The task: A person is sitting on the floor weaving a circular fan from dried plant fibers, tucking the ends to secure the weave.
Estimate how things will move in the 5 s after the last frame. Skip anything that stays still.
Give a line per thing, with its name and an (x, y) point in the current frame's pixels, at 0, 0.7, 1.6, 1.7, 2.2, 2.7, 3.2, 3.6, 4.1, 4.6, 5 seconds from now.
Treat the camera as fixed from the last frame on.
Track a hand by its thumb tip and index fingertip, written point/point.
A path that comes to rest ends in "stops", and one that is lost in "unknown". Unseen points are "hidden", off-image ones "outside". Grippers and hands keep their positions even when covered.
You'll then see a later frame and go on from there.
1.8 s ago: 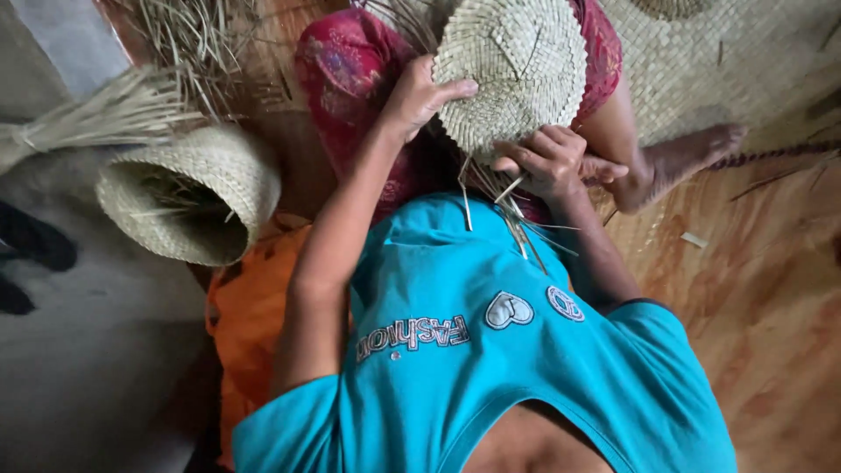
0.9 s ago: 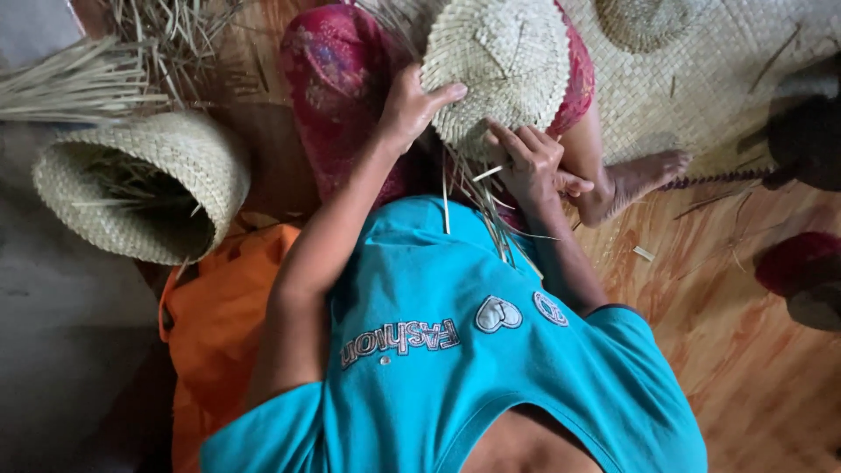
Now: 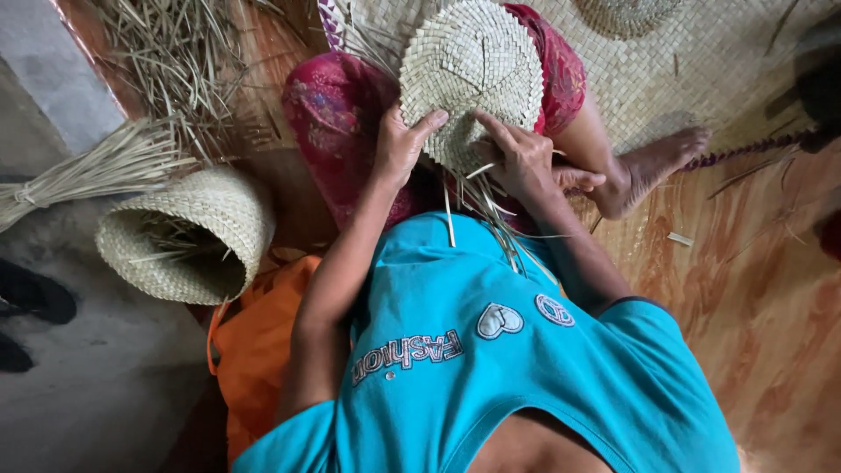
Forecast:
round woven fiber fan: (470, 84) (461, 81) (468, 85) (468, 85) (472, 87) (476, 88) (476, 91) (483, 100) stops
thin dried fiber strip: (481, 171) (526, 165) (507, 162) (507, 162) (500, 161) (496, 158) (535, 144) (550, 183) (542, 176) hidden hidden
left hand: (451, 119)/(435, 94) (436, 119)/(418, 95) (442, 126)/(424, 100) (441, 126)/(423, 100) (447, 127)/(431, 101) (450, 127)/(435, 103) (448, 129)/(434, 104) (444, 133)/(437, 119) (445, 132)/(437, 118) (448, 132)/(442, 119) (451, 131)/(445, 117)
right hand: (478, 144)/(474, 112) (531, 124)/(528, 116) (523, 131)/(507, 113) (524, 131)/(506, 113) (520, 133)/(498, 112) (518, 129)/(494, 108) (543, 105)/(538, 88) (552, 90)/(555, 76) (528, 101)/(556, 73) (516, 106)/(553, 63) (507, 104)/(560, 56)

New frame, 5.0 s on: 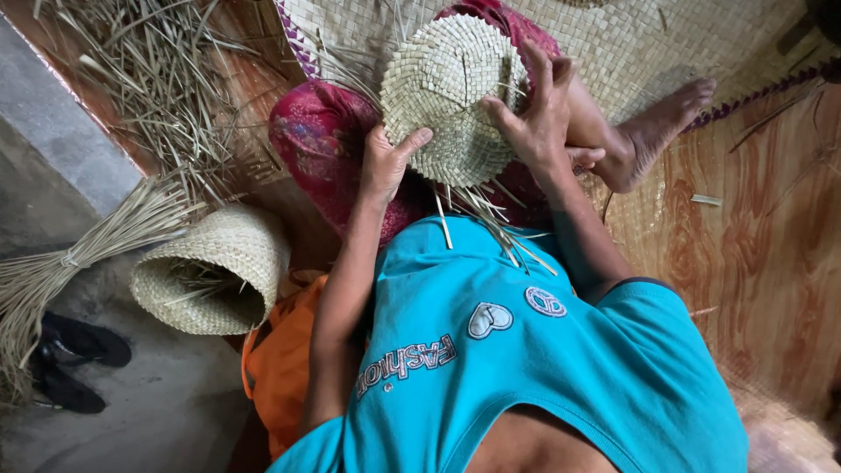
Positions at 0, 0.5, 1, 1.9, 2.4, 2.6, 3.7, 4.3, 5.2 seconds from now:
round woven fiber fan: (453, 100) (455, 101) (452, 104) (452, 108) (455, 106) (454, 106) (454, 105) (454, 103) (469, 89)
left hand: (428, 137)/(420, 123) (428, 137)/(421, 126) (428, 137)/(422, 122) (423, 141)/(421, 132) (412, 147)/(413, 117) (419, 143)/(412, 119) (440, 120)/(380, 108) (439, 124)/(405, 115) (438, 115)/(416, 88)
right hand: (477, 100)/(523, 41) (477, 103)/(516, 53) (468, 112)/(501, 67) (469, 108)/(494, 78) (469, 108)/(493, 78) (470, 107)/(492, 77) (468, 110)/(489, 79) (473, 103)/(484, 83) (510, 63)/(532, 19)

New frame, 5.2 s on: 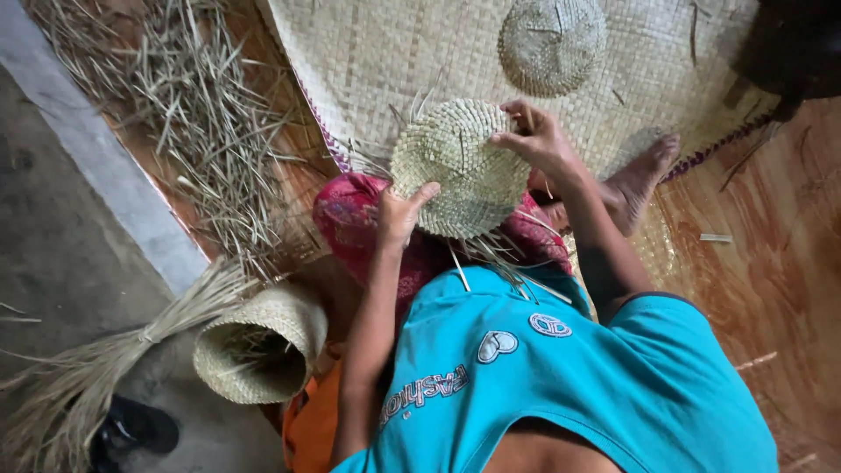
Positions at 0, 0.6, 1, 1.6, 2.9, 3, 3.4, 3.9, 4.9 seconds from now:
round woven fiber fan: (460, 167) (445, 162) (441, 165) (452, 169) (460, 173) stops
left hand: (439, 190)/(420, 173) (422, 181)/(403, 168) (406, 188)/(387, 177) (432, 173)/(398, 152) (442, 176)/(415, 156) stops
right hand: (487, 143)/(498, 111) (483, 123)/(487, 103) (481, 137)/(495, 112) (489, 159)/(505, 140) (486, 190)/(470, 182) (491, 194)/(467, 180) (485, 186)/(465, 176) (490, 189)/(468, 166) (485, 186)/(481, 149)

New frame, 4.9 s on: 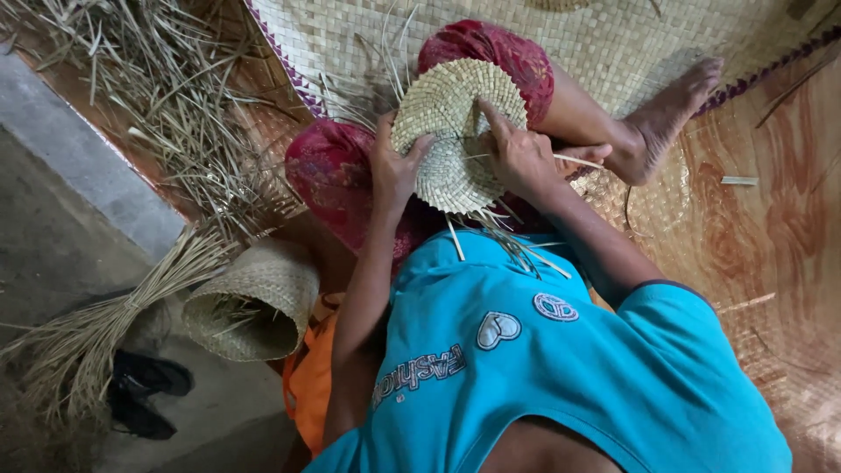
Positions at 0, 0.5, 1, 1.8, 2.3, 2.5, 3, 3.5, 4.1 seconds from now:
round woven fiber fan: (459, 134) (405, 107) (321, 94) (320, 93) (341, 81) (375, 125) (407, 138) (408, 144) (410, 147)
thin dried fiber strip: (573, 159) (599, 174) (527, 92) hidden hidden hidden (531, 164) (530, 165) (532, 156)
left hand: (438, 140)/(408, 111) (382, 115)/(338, 123) (316, 133)/(299, 149) (334, 143)/(329, 155) (356, 169)/(350, 131) (354, 147)/(354, 165) (378, 159)/(373, 154) stops
right hand: (488, 144)/(484, 100) (513, 120)/(520, 99) (516, 88)/(531, 81) (521, 76)/(532, 75) (516, 74)/(530, 69) (474, 84)/(474, 79) (442, 173)/(422, 146) (431, 177)/(416, 138) (431, 167)/(423, 119)

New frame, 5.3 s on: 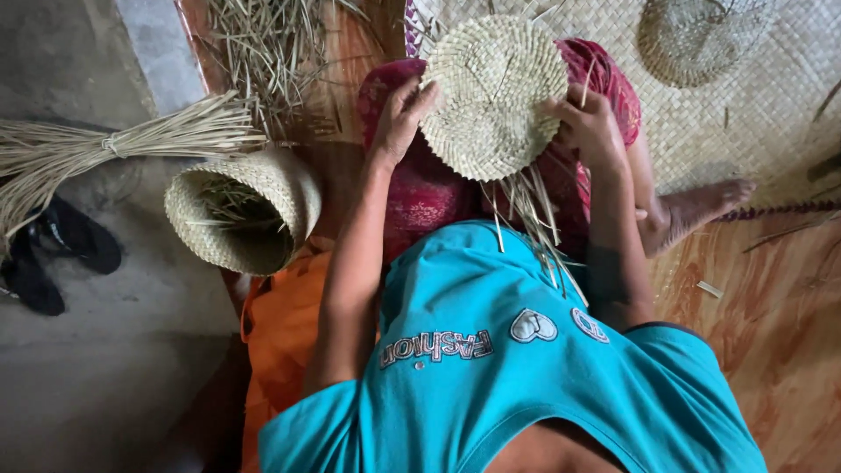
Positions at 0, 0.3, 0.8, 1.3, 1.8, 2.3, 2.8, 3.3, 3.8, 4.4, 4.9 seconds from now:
round woven fiber fan: (493, 97) (493, 97) (493, 95) (491, 96) (491, 91) (490, 92) (487, 106) (483, 122) stops
thin dried fiber strip: (586, 85) (586, 84) (586, 86) (584, 85) (582, 86) (579, 86) (576, 85) (571, 91) (569, 93) stops
left hand: (434, 91)/(419, 76) (433, 104)/(446, 76) (443, 110)/(436, 66) (451, 107)/(445, 76) (452, 97)/(423, 46) (467, 92)/(419, 46) (448, 73)/(427, 62) (440, 94)/(447, 58) (452, 110)/(450, 62) (458, 112)/(443, 61) (466, 121)/(442, 56)
right hand: (550, 104)/(557, 108) (552, 103)/(574, 109) (554, 103)/(572, 107) (553, 103)/(560, 100) (549, 100)/(565, 107) (546, 102)/(557, 108) (544, 105)/(555, 111) (537, 113)/(540, 115) stops

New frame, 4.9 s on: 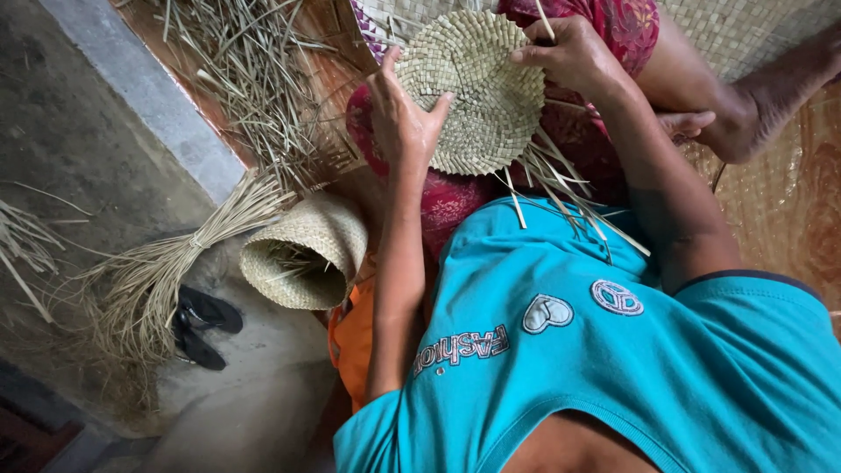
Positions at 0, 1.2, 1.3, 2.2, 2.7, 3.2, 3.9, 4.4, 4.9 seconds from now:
round woven fiber fan: (468, 92) (461, 74) (459, 69) (452, 64) (453, 78) (445, 68) (446, 89) (452, 91) (453, 95)
thin dried fiber strip: (544, 20) (556, 7) (557, 5) (553, 2) (540, 12) (542, 1) (525, 6) stops
left hand: (450, 93)/(392, 47) (403, 93)/(350, 75) (371, 109)/(385, 85) (410, 101)/(400, 97) (726, 200)/(691, 178) (500, 51)/(483, 43) (394, 103)/(399, 101) (399, 102)/(403, 102) (404, 102)/(402, 104)
right hand: (514, 59)/(520, 55) (524, 46)/(528, 51) (526, 44)/(531, 47) (520, 41)/(516, 32) (513, 51)/(516, 50) (515, 41)/(510, 36) (501, 49)/(505, 48) stops

